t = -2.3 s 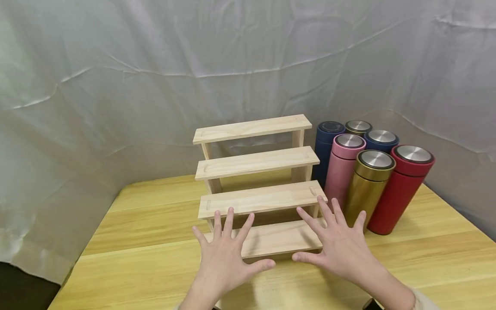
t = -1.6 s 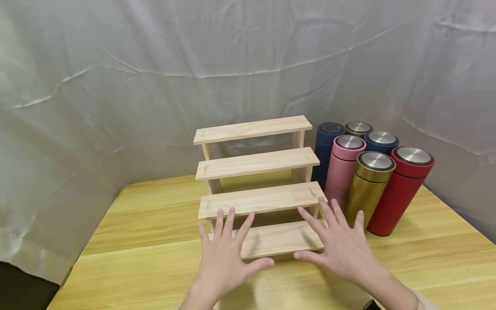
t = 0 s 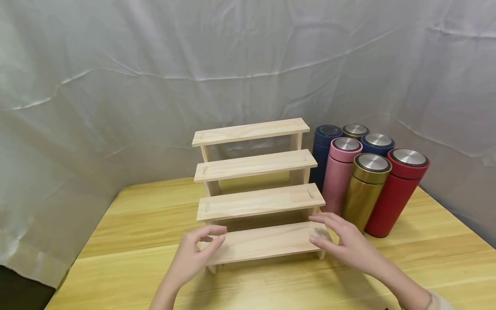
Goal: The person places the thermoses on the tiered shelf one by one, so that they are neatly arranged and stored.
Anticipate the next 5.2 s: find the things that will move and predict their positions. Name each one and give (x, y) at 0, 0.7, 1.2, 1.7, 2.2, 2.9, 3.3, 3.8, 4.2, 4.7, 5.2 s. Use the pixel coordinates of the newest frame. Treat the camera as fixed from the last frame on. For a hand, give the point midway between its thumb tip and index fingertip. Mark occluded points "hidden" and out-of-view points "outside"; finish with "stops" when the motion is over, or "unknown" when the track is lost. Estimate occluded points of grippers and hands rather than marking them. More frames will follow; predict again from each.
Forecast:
left hand: (228, 234) (212, 237) (210, 241) (208, 242) (209, 243) stops
right hand: (311, 228) (324, 230) (338, 227) (349, 225) (353, 222) (364, 214) (381, 208) (411, 195) (433, 186) (412, 188) (401, 190)

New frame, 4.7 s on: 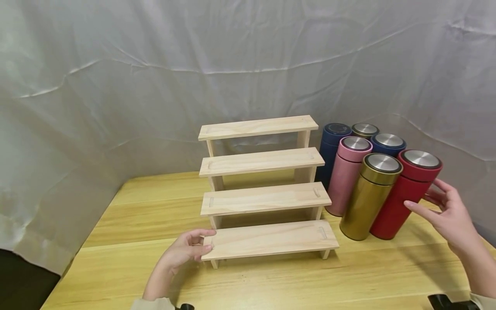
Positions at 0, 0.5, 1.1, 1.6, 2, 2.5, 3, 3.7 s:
red thermos: (405, 195) (405, 195) (405, 195) (406, 197) (413, 201) (420, 207) (415, 207) (395, 200)
right hand: (422, 190) (409, 192) (405, 193) (406, 193) (414, 197) (420, 202) (416, 204) (394, 199)

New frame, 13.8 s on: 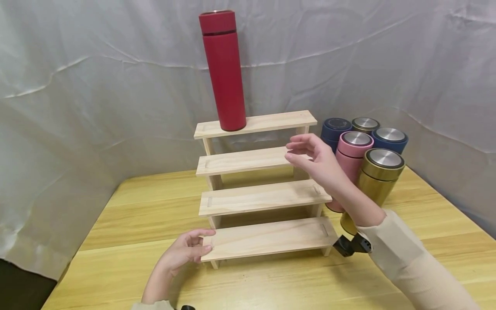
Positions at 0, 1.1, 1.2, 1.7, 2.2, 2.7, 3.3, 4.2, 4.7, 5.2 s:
right hand: (290, 148) (325, 187) (328, 189) (347, 199) (369, 206) (387, 211) (402, 205) (388, 194) (376, 193) (370, 195)

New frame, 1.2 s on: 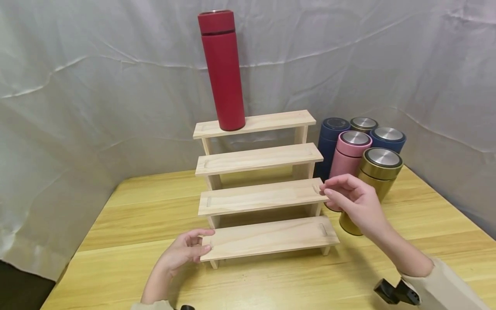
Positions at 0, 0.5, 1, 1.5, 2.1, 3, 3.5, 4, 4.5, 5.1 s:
right hand: (327, 189) (346, 198) (367, 205) (385, 210) (400, 204) (387, 194) (375, 192) (368, 194) (369, 195) (374, 196)

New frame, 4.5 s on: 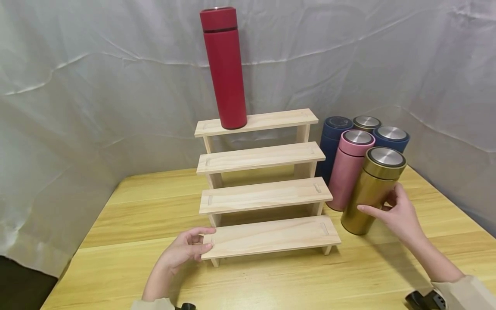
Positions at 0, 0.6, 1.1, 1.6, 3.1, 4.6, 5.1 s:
gold thermos: (373, 190) (374, 190) (375, 187) (379, 182) (379, 157) (354, 123) (344, 109)
right hand: (372, 195) (376, 195) (380, 193) (385, 189) (382, 167) (357, 135) (345, 121)

